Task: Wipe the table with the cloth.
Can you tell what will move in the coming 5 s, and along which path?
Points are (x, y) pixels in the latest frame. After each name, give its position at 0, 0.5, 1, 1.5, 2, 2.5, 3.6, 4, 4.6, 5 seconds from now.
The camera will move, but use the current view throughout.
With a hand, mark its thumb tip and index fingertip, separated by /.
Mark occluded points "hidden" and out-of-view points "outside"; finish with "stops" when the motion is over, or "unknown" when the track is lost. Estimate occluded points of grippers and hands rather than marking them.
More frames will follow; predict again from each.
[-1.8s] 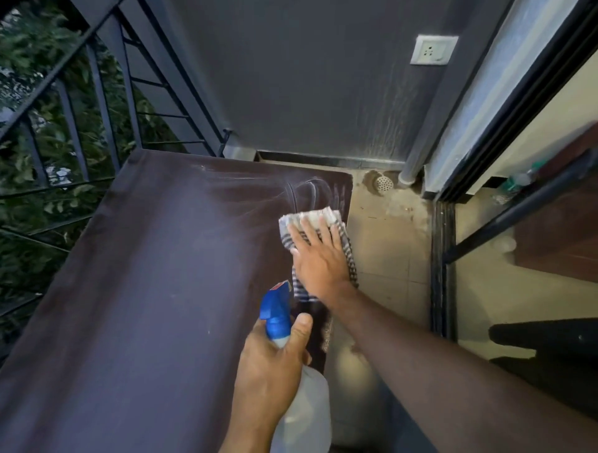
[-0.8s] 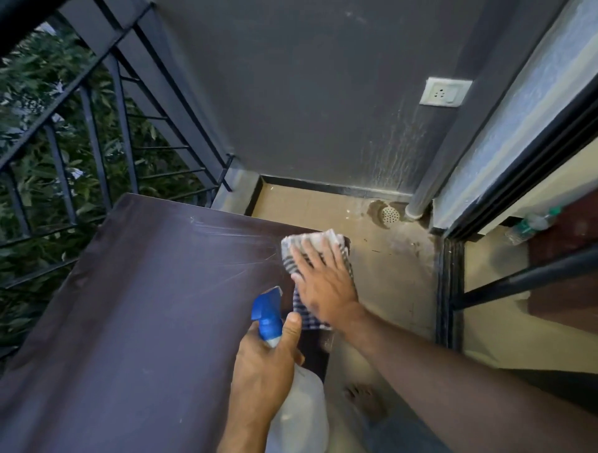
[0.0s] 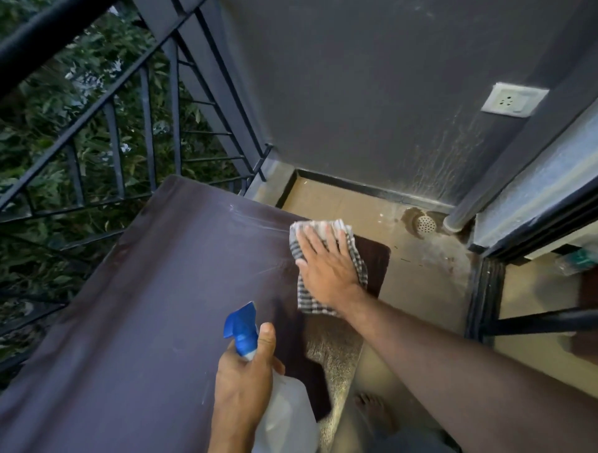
checkered cloth: (327, 267) (328, 342) (287, 249) (302, 320) (256, 249) (267, 267) (191, 409) (207, 412) (201, 440) outside
spray bottle with blue nozzle: (278, 394) (236, 415) (221, 406) (209, 352) (219, 311) (216, 332) outside outside outside outside
left hand: (260, 320)/(275, 358) (219, 340)/(238, 374) (211, 341)/(221, 362) (195, 289)/(203, 309) (204, 260)/(213, 279) (197, 286)/(209, 304) outside outside outside outside
right hand: (300, 260)/(303, 230) (305, 344)/(301, 305) (259, 246)/(262, 218) (281, 341)/(265, 301) (233, 254)/(226, 231) (246, 279)/(235, 254) (183, 447)/outside (201, 446)/outside outside outside

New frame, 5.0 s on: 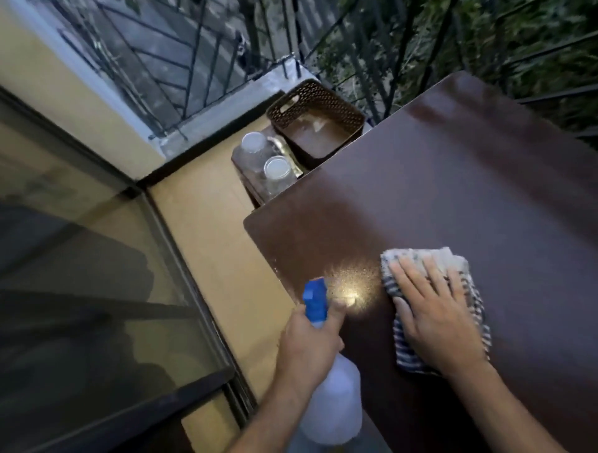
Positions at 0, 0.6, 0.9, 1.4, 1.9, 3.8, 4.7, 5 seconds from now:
checkered cloth: (435, 310) (319, 255) (338, 299) (318, 253) (404, 311) (367, 141) (325, 130) (328, 150)
spray bottle with blue nozzle: (329, 378) (280, 358) (269, 340) (268, 287) (352, 294) (298, 82) (295, 95) (295, 104)
left hand: (335, 293)/(328, 316) (263, 279)/(268, 305) (252, 262)/(258, 290) (271, 222)/(271, 250) (386, 234)/(378, 238) (316, 58)/(316, 47) (305, 87)/(305, 80) (303, 100)/(303, 91)
right hand: (401, 300)/(399, 265) (286, 259)/(273, 236) (303, 311)/(282, 284) (289, 249)/(279, 228) (372, 309)/(379, 263) (400, 113)/(381, 115) (321, 118)/(337, 112) (325, 144)/(333, 147)

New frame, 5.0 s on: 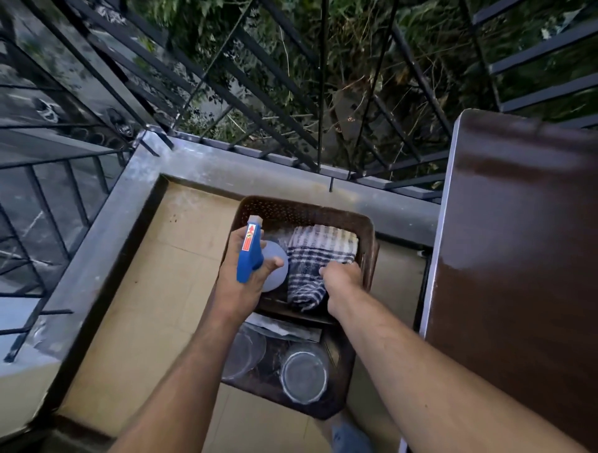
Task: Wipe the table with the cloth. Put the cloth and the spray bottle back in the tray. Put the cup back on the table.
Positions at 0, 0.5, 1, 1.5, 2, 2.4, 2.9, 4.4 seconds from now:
clear glass cup: (239, 350) (239, 350) (239, 350) (239, 350) (235, 349) (234, 348) (228, 374) outside
clear glass cup: (304, 373) (304, 373) (304, 373) (304, 373) (303, 370) (305, 370) (379, 403) outside
left hand: (282, 259)/(262, 234) (280, 265)/(252, 237) (227, 338)/(205, 320) (255, 382)/(210, 342) (261, 377)/(219, 330) (262, 367)/(227, 333) (274, 413)/(216, 371) outside
right hand: (324, 271)/(331, 262) (334, 272)/(360, 228) (332, 305)/(327, 271) (324, 367)/(336, 350) (265, 385)/(336, 353) (273, 381)/(327, 353) (323, 427)/(397, 382) outside

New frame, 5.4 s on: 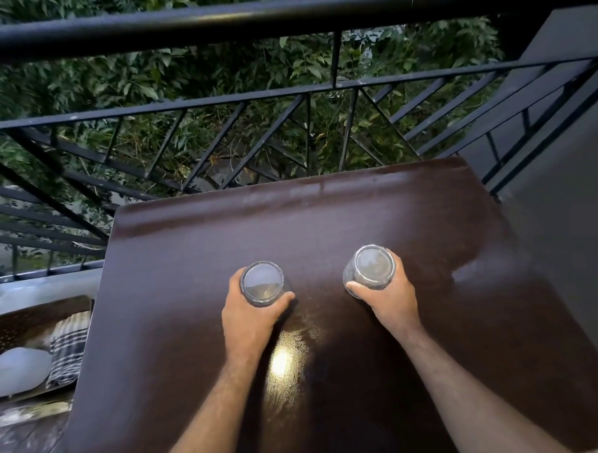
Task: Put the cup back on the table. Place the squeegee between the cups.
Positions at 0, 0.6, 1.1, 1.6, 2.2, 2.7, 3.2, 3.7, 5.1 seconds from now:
flat shiny metal squeegee: (36, 412) (36, 412) (36, 412) (36, 412) (36, 412) (26, 417) outside (37, 366) (319, 277)
left hand: (294, 295)/(253, 268) (245, 318)/(196, 280) (58, 396)/(49, 370) outside outside (5, 412)/(3, 406) outside (36, 381)/outside (283, 318)/(254, 270)
right hand: (347, 287)/(375, 252) (361, 288)/(382, 277) (199, 348)/(205, 352) (7, 417)/outside (50, 423)/(69, 393) (47, 424)/(49, 402) outside (4, 408)/(40, 368) (314, 296)/(332, 298)

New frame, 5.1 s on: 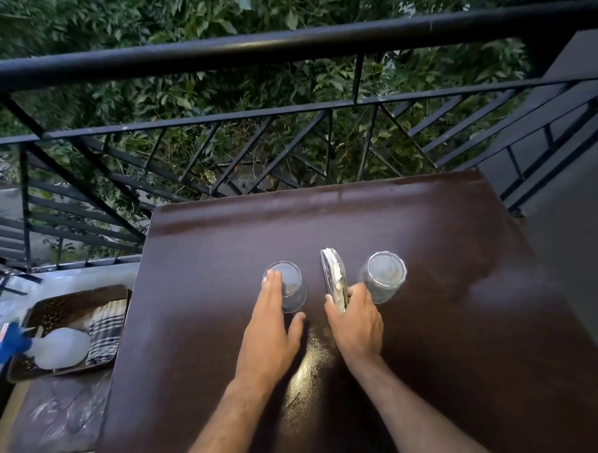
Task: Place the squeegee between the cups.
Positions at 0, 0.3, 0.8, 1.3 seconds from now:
left hand: (300, 312)/(276, 267) (305, 304)/(258, 265) (303, 299)/(274, 260) (303, 298)/(274, 261)
right hand: (329, 295)/(346, 298) (327, 296)/(351, 289) (365, 284)/(371, 248) (365, 285)/(370, 250)

